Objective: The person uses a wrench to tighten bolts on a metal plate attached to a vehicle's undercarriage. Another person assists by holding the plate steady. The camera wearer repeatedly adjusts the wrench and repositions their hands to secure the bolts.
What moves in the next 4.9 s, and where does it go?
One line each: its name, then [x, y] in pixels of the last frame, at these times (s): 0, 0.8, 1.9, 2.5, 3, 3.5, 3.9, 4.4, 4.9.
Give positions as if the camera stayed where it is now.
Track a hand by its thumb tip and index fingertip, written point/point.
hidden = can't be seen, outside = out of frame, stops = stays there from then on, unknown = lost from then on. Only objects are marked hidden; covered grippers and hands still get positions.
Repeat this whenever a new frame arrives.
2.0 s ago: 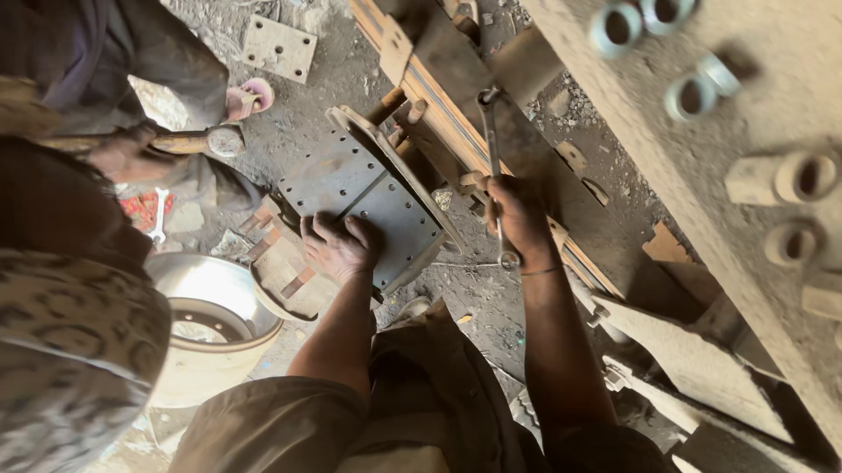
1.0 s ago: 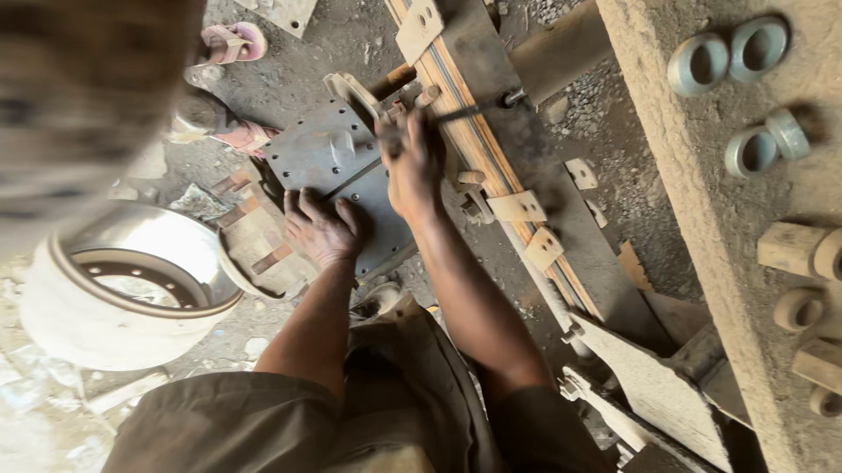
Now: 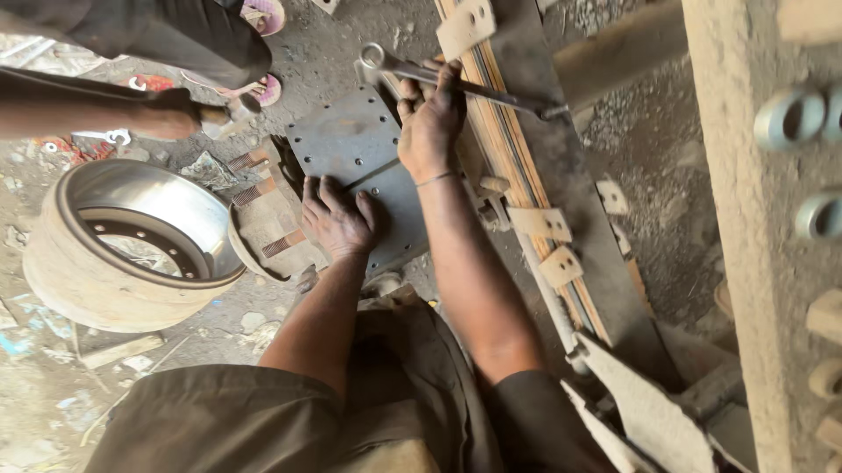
long ring wrench: [458, 85] [459, 94] [454, 94] [527, 196] [518, 183] [486, 155] [527, 187] [487, 142] [524, 182]
right hand: [448, 68]/[428, 64] [454, 90]/[431, 87] [473, 74]/[452, 76] [537, 181]/[517, 196] [536, 161]/[513, 179] [509, 126]/[490, 140] [542, 170]/[523, 189] [507, 127]/[489, 134] [534, 154]/[516, 173]

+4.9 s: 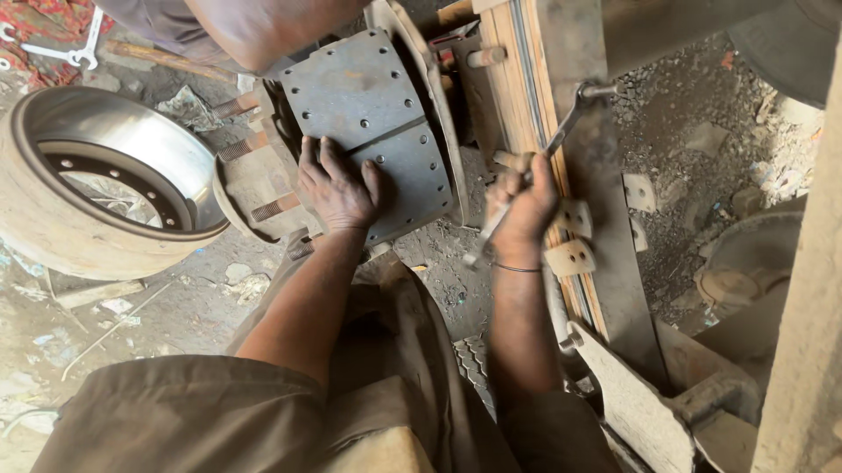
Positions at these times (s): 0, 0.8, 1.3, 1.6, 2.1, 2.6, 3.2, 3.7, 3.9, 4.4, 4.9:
long ring wrench: [529, 175] [542, 186] [482, 104] [533, 189] [545, 189] [537, 175] [553, 176] [506, 135] [563, 179] [507, 127] [531, 159]
right hand: [544, 145]/[522, 164] [557, 169]/[539, 188] [514, 82]/[489, 92] [542, 173]/[510, 183] [559, 181]/[529, 203] [558, 149]/[535, 171] [565, 160]/[545, 187] [532, 113]/[499, 131] [577, 158]/[554, 185] [544, 114]/[508, 128] [548, 142]/[519, 163]

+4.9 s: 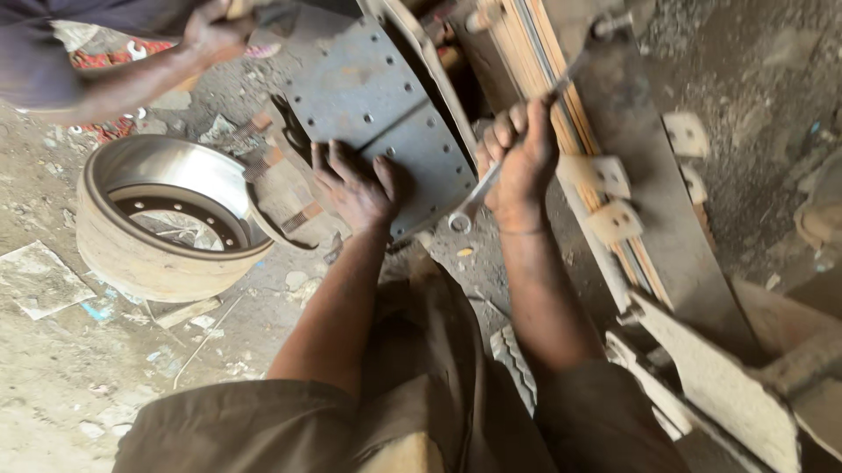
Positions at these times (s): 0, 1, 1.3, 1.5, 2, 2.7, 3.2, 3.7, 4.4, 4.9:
long ring wrench: [530, 125] [473, 72] [544, 137] [496, 107] [555, 132] [542, 126] [503, 104] [486, 85] [534, 121] [495, 93]
right hand: [544, 102]/[518, 133] [501, 44]/[474, 69] [554, 111]/[536, 147] [521, 56]/[493, 90] [562, 107]/[538, 140] [556, 86]/[535, 130] [529, 75]/[497, 114] [512, 43]/[483, 70] [549, 93]/[529, 126] [521, 60]/[491, 94]

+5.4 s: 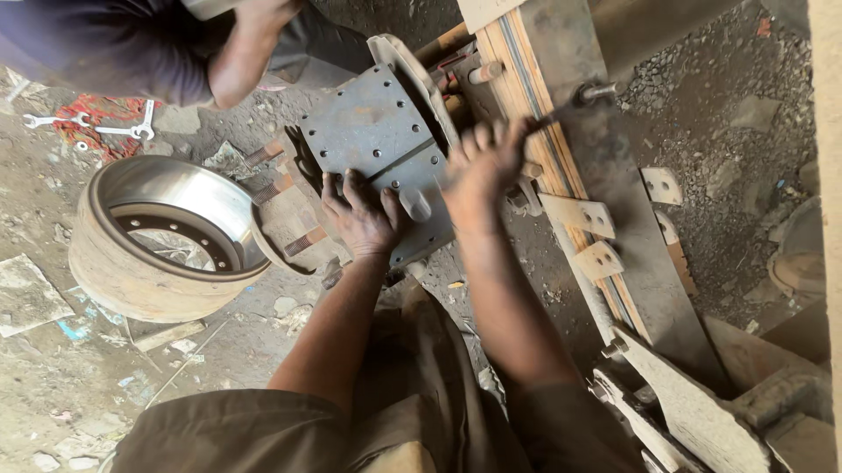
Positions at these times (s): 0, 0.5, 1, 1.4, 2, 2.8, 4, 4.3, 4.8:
long ring wrench: [500, 148] [526, 170] [481, 122] [557, 183] [480, 121] [523, 177] [551, 178] [558, 178] [508, 150]
right hand: [528, 107]/[499, 122] [542, 145]/[518, 176] [518, 97]/[485, 101] [569, 144]/[535, 176] [505, 91]/[476, 104] [550, 141]/[523, 172] [562, 144]/[546, 178] [569, 145]/[555, 178] [547, 110]/[516, 117]

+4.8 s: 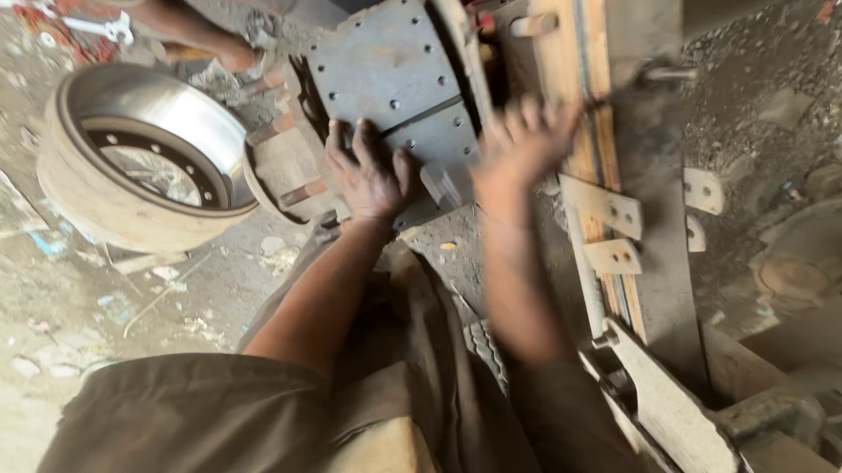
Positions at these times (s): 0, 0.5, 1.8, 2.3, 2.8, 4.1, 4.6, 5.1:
long ring wrench: [542, 131] [498, 139] [319, 295] [337, 265] hidden [319, 289] stops
long metal rod: hidden hidden [408, 299] [408, 299] hidden [429, 272] [419, 236] [430, 266]
right hand: [594, 91]/[557, 94] [527, 118]/[514, 124] [312, 297]/[307, 301] [347, 249]/[347, 254] [374, 267]/[373, 271] [367, 286]/[365, 289] [363, 257]/[357, 267] [350, 271]/[349, 270]

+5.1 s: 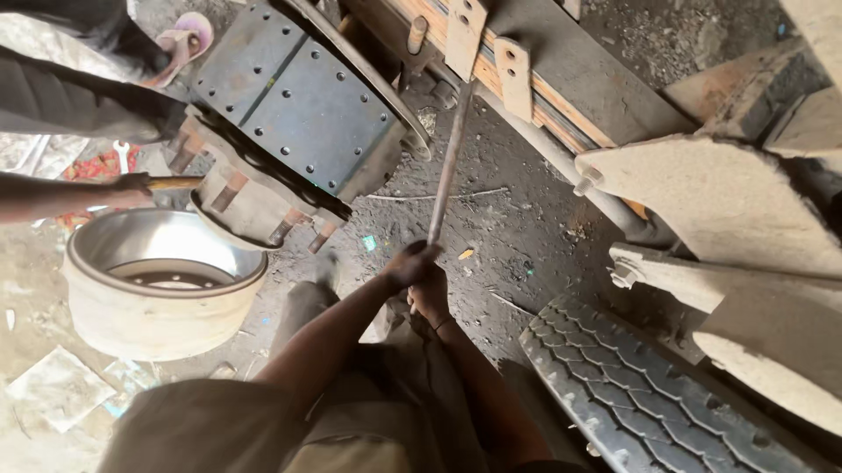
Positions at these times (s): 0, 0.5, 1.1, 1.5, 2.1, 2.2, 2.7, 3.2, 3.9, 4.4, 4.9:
long metal rod: [445, 191] [444, 193] [470, 179] [455, 196] [454, 363] [447, 386] [523, 398] [540, 329] [537, 276] [554, 301] [537, 308]
left hand: [440, 251]/[429, 249] [429, 263]/[437, 251] [452, 253]/[455, 265] [444, 280]/[437, 287] [397, 194]/[398, 195] [415, 254]/[417, 249] [517, 355]/[501, 354] [569, 230]/[552, 235] [553, 193]/[545, 190] [554, 203]/[546, 204] [538, 226]/[534, 227]
right hand: [412, 280]/[411, 280] [410, 284]/[407, 295] [410, 255]/[404, 264] [395, 286]/[395, 284] [365, 451]/[364, 443] [365, 472]/[367, 462] [439, 436]/[434, 433] [470, 353]/[459, 345] [472, 321]/[449, 327] [482, 322]/[463, 327] [471, 337]/[455, 348]

